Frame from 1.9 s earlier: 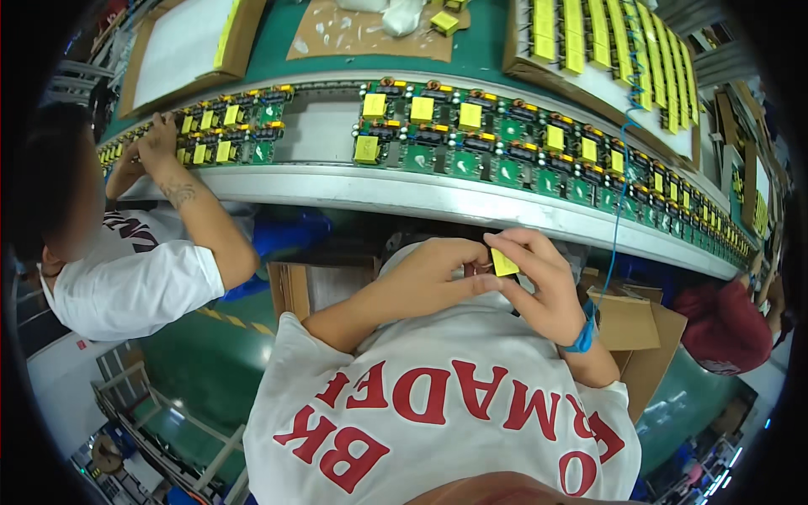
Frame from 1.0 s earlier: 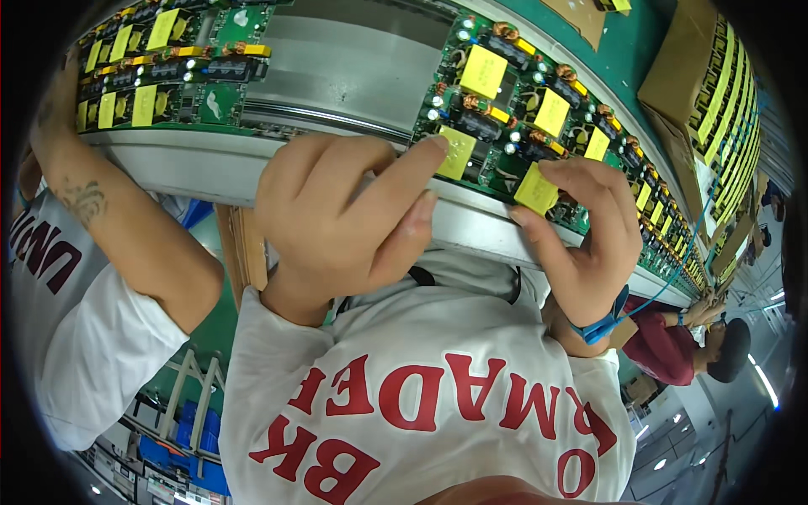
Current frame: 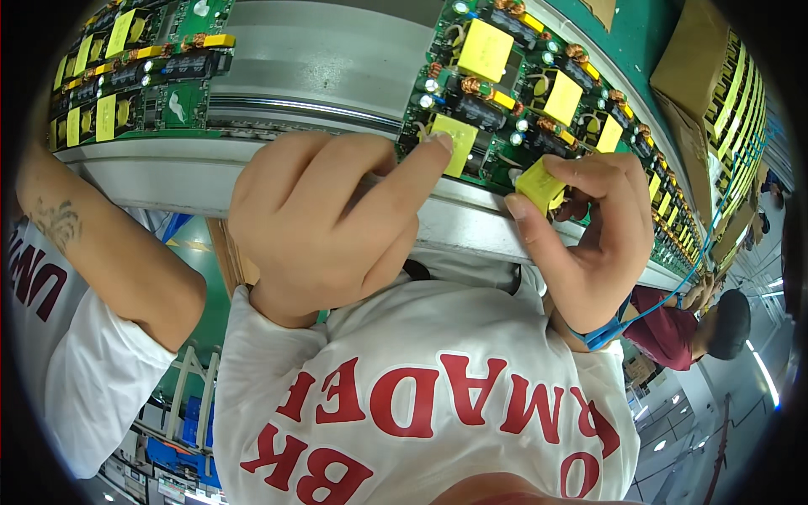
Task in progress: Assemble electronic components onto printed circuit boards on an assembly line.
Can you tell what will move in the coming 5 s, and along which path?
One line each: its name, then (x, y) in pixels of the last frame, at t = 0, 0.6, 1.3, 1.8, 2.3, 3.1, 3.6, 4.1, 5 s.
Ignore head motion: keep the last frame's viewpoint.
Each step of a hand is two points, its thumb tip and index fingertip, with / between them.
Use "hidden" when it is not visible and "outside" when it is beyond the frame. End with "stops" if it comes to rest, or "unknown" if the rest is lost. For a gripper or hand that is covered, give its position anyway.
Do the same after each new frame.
yellow transformer: (542, 186) (514, 190) (482, 181) (509, 175) (487, 165) (496, 161) (489, 152) (508, 174) (508, 174)
left hand: (374, 192)/(433, 143) (374, 185)/(428, 140) (369, 153)/(416, 121) (456, 184)/(524, 155) (456, 175)/(503, 151) (456, 166)/(521, 137) (439, 165)/(511, 135) (420, 141)/(538, 100) (463, 148)/(556, 107)
right hand: (518, 206)/(553, 168) (497, 204)/(519, 173) (485, 188)/(497, 166) (535, 269)/(557, 247) (480, 244)/(507, 225) (476, 253)/(504, 228) (472, 251)/(499, 227) (485, 253)/(515, 228) (478, 130)/(526, 120)

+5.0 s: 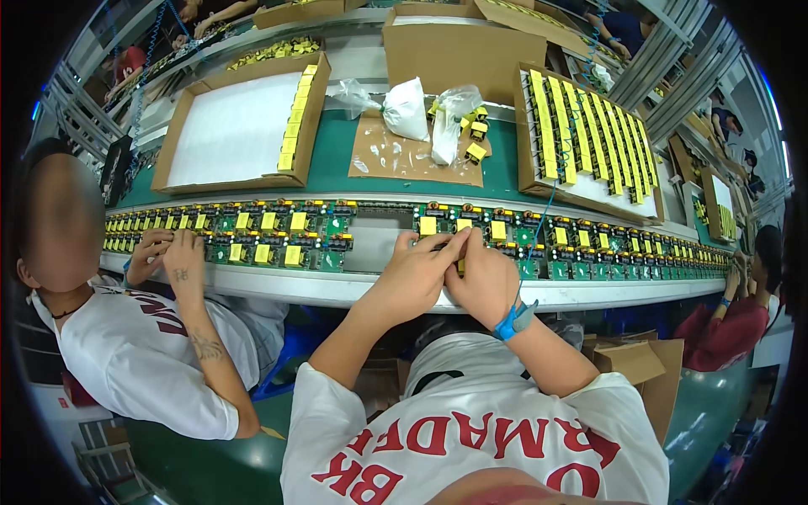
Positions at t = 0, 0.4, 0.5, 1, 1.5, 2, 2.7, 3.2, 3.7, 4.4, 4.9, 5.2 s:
yellow transformer: (550, 170) (550, 170) (550, 170) (550, 170) (550, 170) (550, 170) (547, 167) (581, 230) (552, 336) (569, 264) stops
green circuit board panel: (482, 240) (482, 240) (482, 240) (482, 240) (469, 242) (417, 238) (435, 240) stops
left hand: (442, 268)/(465, 231) (441, 266)/(464, 232) (440, 265)/(464, 231) (426, 266)/(448, 228) (430, 286)/(449, 257) (381, 279)/(392, 262) (426, 257)/(439, 229) (510, 266)/(520, 233) (537, 350)/(530, 345) (537, 309)/(544, 288) stops
right hand: (449, 261)/(466, 247) (451, 258)/(467, 247) (450, 257)/(466, 246) (443, 252)/(457, 241) (544, 257)/(547, 247) (606, 180)/(605, 170) (537, 172)/(539, 151) (561, 249)/(562, 219) (549, 356)/(545, 326) (567, 281)/(567, 259) stops

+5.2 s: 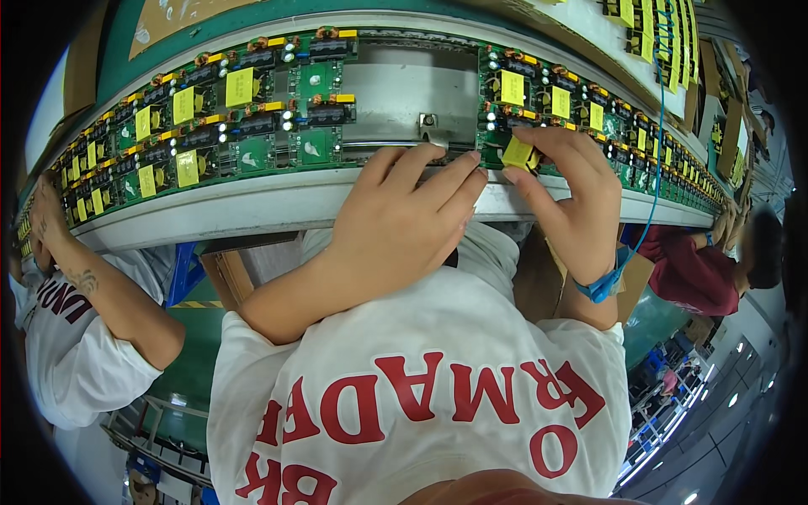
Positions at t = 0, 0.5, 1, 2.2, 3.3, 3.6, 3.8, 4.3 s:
yellow transformer: (519, 153) (523, 153) (521, 157) (496, 169) stops
left hand: (452, 212)/(478, 178) (452, 213)/(478, 179) (453, 213)/(478, 178) (430, 223)/(422, 219) outside unknown
right hand: (517, 171)/(523, 134) (518, 171)/(523, 134) (522, 173)/(524, 137) (500, 177)/(496, 149) (486, 178)/(490, 151) (483, 171)/(485, 143) (483, 167)/(485, 139) (478, 169)/(482, 135)

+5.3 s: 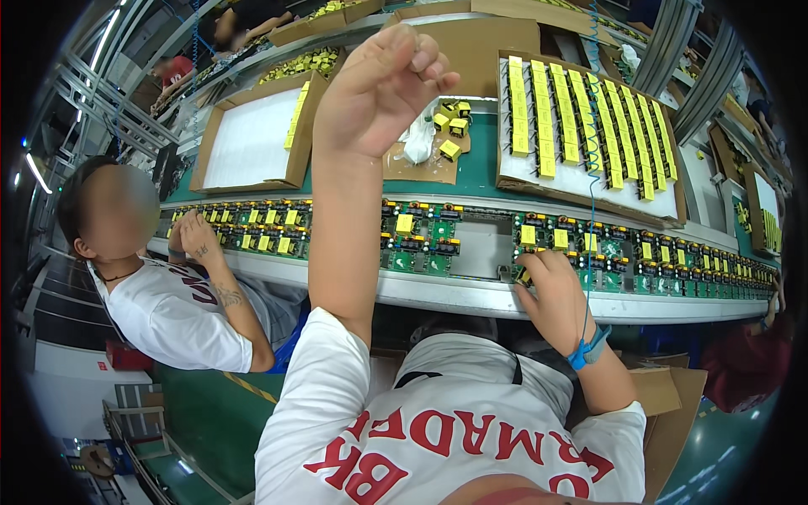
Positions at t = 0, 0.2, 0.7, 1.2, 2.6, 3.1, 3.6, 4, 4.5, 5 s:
left hand: (385, 33)/(400, 52) (389, 36)/(398, 56) (424, 66)/(430, 89) (500, 317)/(501, 284) (503, 317)/(513, 288) (504, 316)/(513, 286) (504, 316)/(513, 286) (504, 306)/(508, 279) (528, 288)/(537, 266) (496, 237)/(491, 208)
right hand: (522, 289)/(523, 263) (523, 289)/(522, 263) (522, 289)/(521, 265) (528, 292)/(527, 270) (536, 293)/(527, 268) (535, 292)/(527, 267) (535, 291)/(530, 267) (583, 220)/(578, 231) (602, 251)/(597, 251) (564, 311)/(565, 302)

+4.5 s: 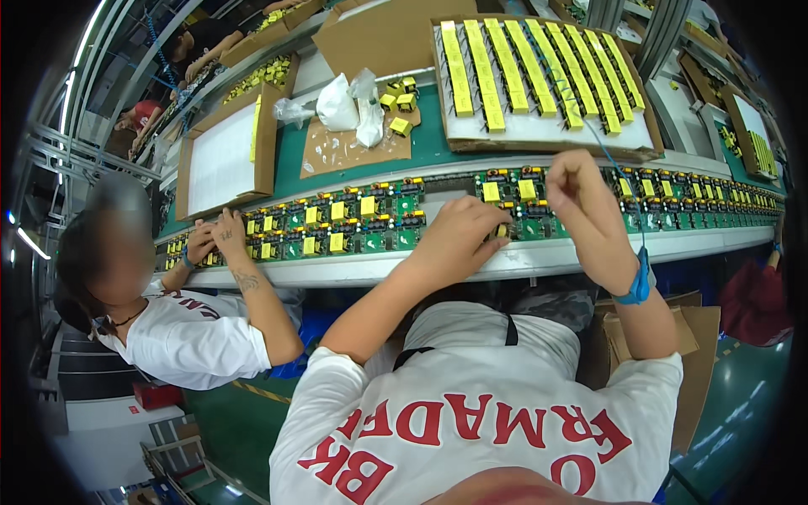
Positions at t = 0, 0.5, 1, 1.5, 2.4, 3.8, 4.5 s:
yellow transformer: (502, 231) (495, 227) (487, 225) (482, 225) (483, 226) (492, 224) (495, 224)
left hand: (501, 244)/(506, 220) (450, 199)/(439, 171) (486, 248)/(500, 219) (474, 245)/(492, 229) (464, 245)/(495, 226) (467, 244)/(493, 223) (471, 240)/(491, 221)
right hand: (556, 188)/(553, 190) (544, 261)/(542, 251) (525, 263)/(519, 251) (523, 274)/(519, 260) (524, 279)/(521, 264) (520, 276)/(520, 265) (519, 274)/(519, 265)

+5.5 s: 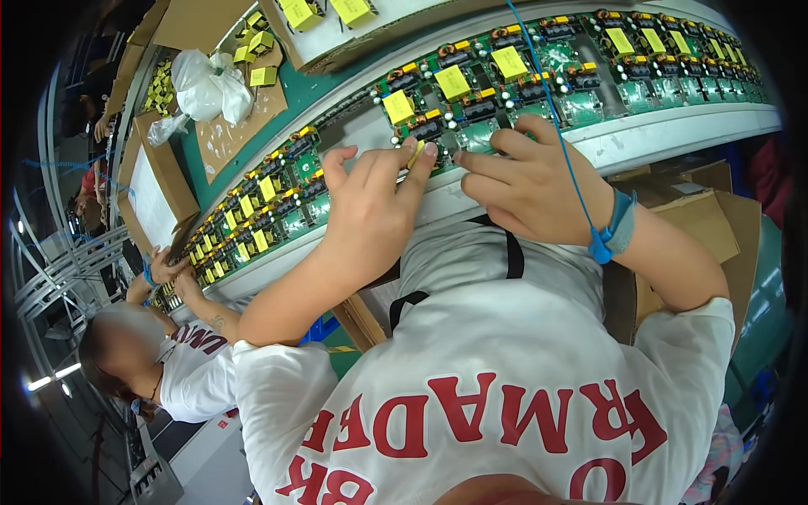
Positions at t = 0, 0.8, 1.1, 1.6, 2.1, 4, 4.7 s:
left hand: (409, 183)/(428, 148) (416, 163)/(436, 128) (415, 154)/(440, 129) (405, 149)/(414, 145) (394, 160)/(395, 152) outside outside
right hand: (495, 202)/(484, 188) (442, 167)/(443, 147) (454, 161)/(454, 148) (453, 164)/(458, 163) (450, 168)/(450, 159) (381, 1)/outside outside

